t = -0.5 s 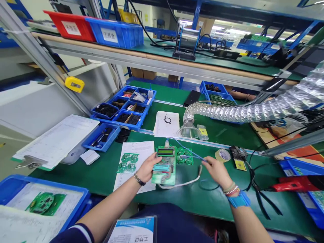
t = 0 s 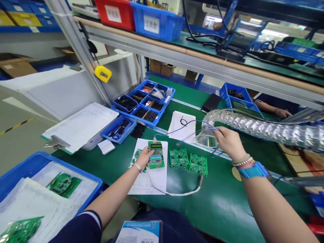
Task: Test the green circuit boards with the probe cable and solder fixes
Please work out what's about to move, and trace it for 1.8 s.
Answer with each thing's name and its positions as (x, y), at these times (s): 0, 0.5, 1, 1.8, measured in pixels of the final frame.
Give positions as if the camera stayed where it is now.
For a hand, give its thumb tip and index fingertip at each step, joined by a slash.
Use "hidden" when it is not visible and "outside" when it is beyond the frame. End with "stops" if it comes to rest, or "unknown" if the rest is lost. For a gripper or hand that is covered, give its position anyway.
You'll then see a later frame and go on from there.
green tester board with LCD and white probe cable: (156, 154) (161, 155) (162, 156) (165, 161)
thin blue USB cable: (195, 123) (178, 133) (164, 133) (173, 105)
left hand: (154, 148)/(154, 147) (160, 162)/(156, 148) (159, 163)/(156, 154) (159, 168)/(158, 158)
right hand: (215, 130)/(214, 133) (184, 134)/(184, 131) (166, 131)/(165, 131) (178, 67)/(176, 68)

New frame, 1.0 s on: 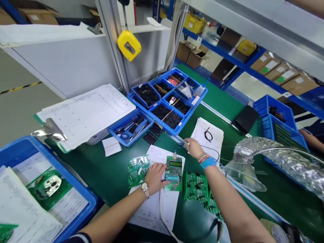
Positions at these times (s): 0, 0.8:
thin blue USB cable: (183, 144) (209, 115)
right hand: (187, 143)/(185, 142) (245, 63)/(241, 64)

